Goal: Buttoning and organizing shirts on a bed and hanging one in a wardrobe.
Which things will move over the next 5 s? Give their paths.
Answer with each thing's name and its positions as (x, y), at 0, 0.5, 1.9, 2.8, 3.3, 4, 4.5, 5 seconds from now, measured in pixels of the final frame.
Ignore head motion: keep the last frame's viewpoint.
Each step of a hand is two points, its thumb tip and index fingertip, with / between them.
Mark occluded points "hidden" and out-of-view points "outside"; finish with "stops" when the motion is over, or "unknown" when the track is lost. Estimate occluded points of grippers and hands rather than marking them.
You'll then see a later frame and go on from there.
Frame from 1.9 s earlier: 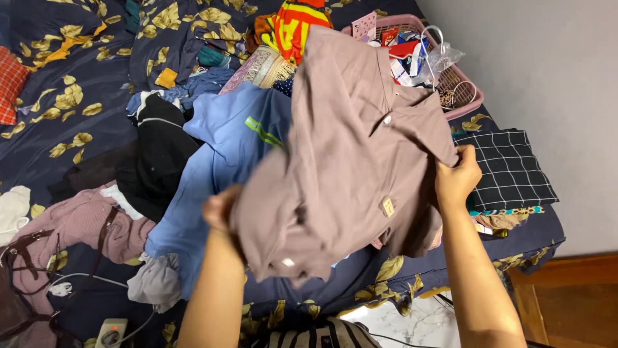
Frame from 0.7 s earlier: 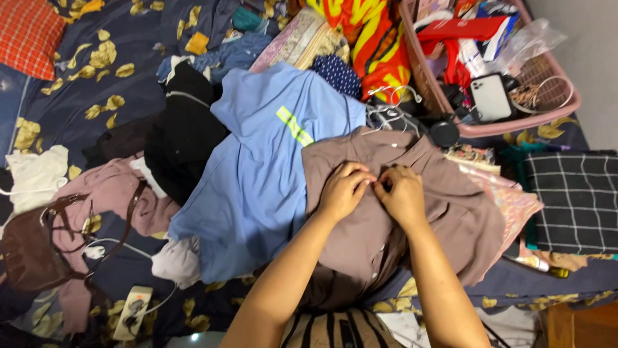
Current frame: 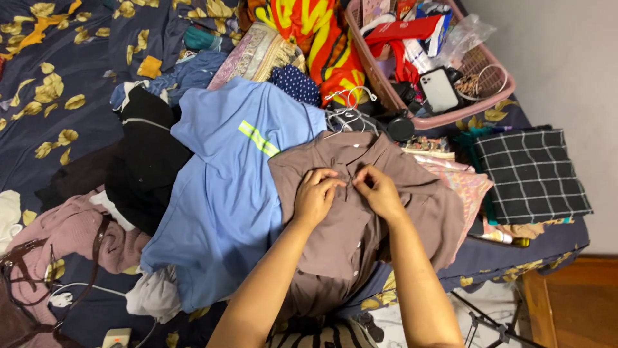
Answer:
mauve button-up shirt on a white hanger: (352, 217) (357, 220) (361, 227) (364, 229) (362, 227) (362, 224) (362, 226) (360, 229)
left hand: (333, 186)/(342, 184) (335, 188)/(344, 186) (344, 191)/(344, 186) (346, 194)/(342, 191) (345, 193)/(342, 191) (347, 194)/(344, 190) (342, 188)/(345, 191) (340, 194)/(345, 188)
right hand: (355, 181)/(359, 180) (354, 185)/(359, 178) (352, 193)/(354, 186) (353, 195)/(353, 185) (349, 194)/(355, 188) (353, 191)/(355, 188) (351, 190)/(355, 188) (344, 200)/(355, 191)

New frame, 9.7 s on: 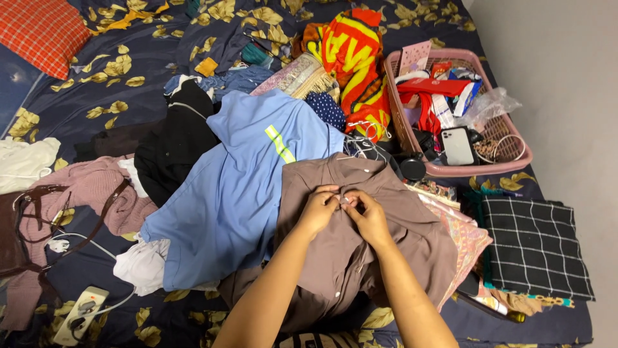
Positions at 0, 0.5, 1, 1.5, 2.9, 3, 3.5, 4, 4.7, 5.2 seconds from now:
mauve button-up shirt on a white hanger: (350, 237) (348, 238) (346, 240) (347, 239) (349, 240) (350, 240) (345, 240) (350, 240) (366, 239) (402, 203)
left hand: (337, 197)/(341, 198) (343, 203)/(340, 201) (339, 199)/(340, 199) (341, 202)/(342, 203) (344, 203)/(342, 201) (345, 204)/(342, 203) (303, 183)/(295, 163) (300, 198)/(297, 172) (290, 185)/(286, 163) (318, 221)/(312, 204)
right hand: (343, 206)/(347, 196) (347, 208)/(348, 201) (344, 207)/(343, 198) (343, 209)/(347, 203) (346, 209)/(345, 203) (347, 209)/(345, 202) (393, 189)/(396, 176) (398, 186)/(408, 182) (467, 175)/(475, 181) (537, 144)/(539, 154)

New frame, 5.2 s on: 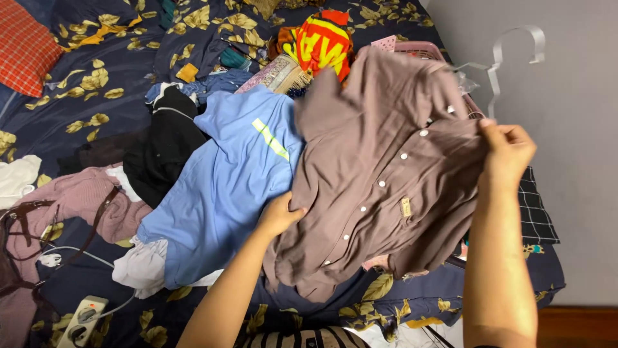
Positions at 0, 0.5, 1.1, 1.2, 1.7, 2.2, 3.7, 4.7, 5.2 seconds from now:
mauve button-up shirt on a white hanger: (381, 184) (370, 172) (355, 196) (352, 195) (345, 183) (352, 178) (348, 176) (324, 172) (313, 169)
pink paisley fringed scarf: (379, 262) (379, 262) (379, 262) (379, 262) (379, 262) (379, 262) (379, 262) (406, 239) (407, 202)
left hand: (306, 210)/(299, 196) (255, 160)/(256, 146) (269, 194)/(265, 199) (266, 186)/(260, 189) (239, 121)/(243, 118) (304, 184)/(293, 153) (401, 221)/(410, 183) (340, 149)/(345, 147) (290, 175)/(296, 162)
right hand: (488, 120)/(491, 129) (483, 125)/(487, 130) (398, 174)/(409, 166) (390, 186)/(404, 170) (445, 143)/(443, 145) (367, 175)/(373, 158) (430, 219)/(435, 218) (422, 229)/(423, 218) (394, 178)/(400, 159)

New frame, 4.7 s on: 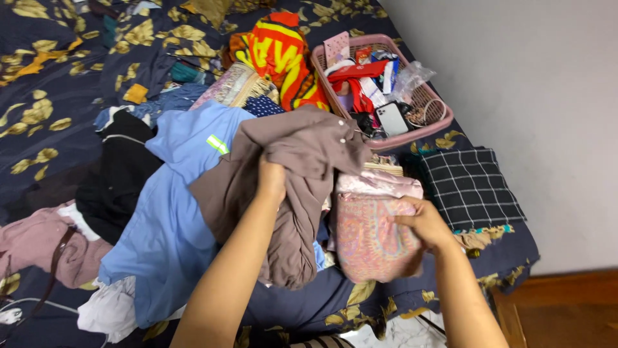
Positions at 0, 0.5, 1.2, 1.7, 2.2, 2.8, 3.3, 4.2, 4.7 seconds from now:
mauve button-up shirt on a white hanger: (285, 179) (278, 176) (253, 170) (263, 176) (310, 166) (284, 188) (321, 164) (326, 176) (319, 178)
pink paisley fringed scarf: (379, 232) (373, 195) (381, 195) stops
left hand: (297, 153)/(302, 150) (254, 186)/(259, 171) (186, 143)/(193, 131) (234, 178)/(237, 158) (247, 200)/(246, 191) (343, 184)/(338, 174) (269, 202)/(262, 186) (272, 180)/(262, 155) (283, 198)/(267, 166)
right hand: (391, 220)/(391, 209) (357, 173)/(362, 153) (351, 164)/(358, 153) (320, 146)/(325, 129) (399, 91)/(400, 84) (339, 195)/(336, 188) (401, 141)/(408, 138) (414, 156)/(416, 149) (409, 154)/(404, 134)

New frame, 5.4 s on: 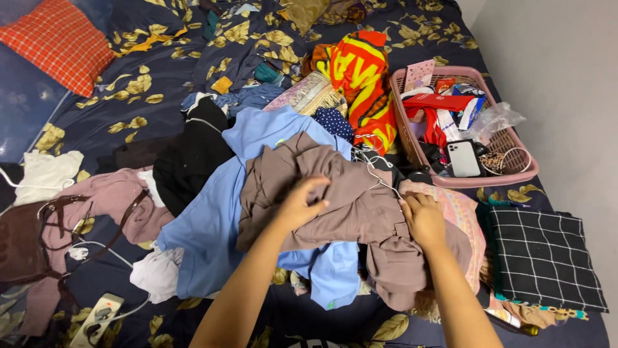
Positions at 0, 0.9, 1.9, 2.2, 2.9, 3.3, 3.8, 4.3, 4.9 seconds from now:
mauve button-up shirt on a white hanger: (333, 208) (359, 215) (356, 200) (360, 198) (356, 204) (323, 203) (325, 214) (335, 295) outside
left hand: (328, 203)/(326, 178) (314, 217)/(304, 201) (309, 217)/(302, 205) (307, 214)/(297, 211) (299, 212)/(293, 210) (328, 195)/(339, 187) (323, 240)/(332, 232) (365, 254)/(382, 252) (489, 327)/(512, 326)
right hand: (399, 204)/(403, 200) (468, 200)/(467, 201) (436, 210)/(438, 205) (445, 212)/(446, 212) (455, 208)/(450, 203) (331, 224)/(338, 210) (380, 254)/(401, 230) (507, 300)/(606, 332) outside

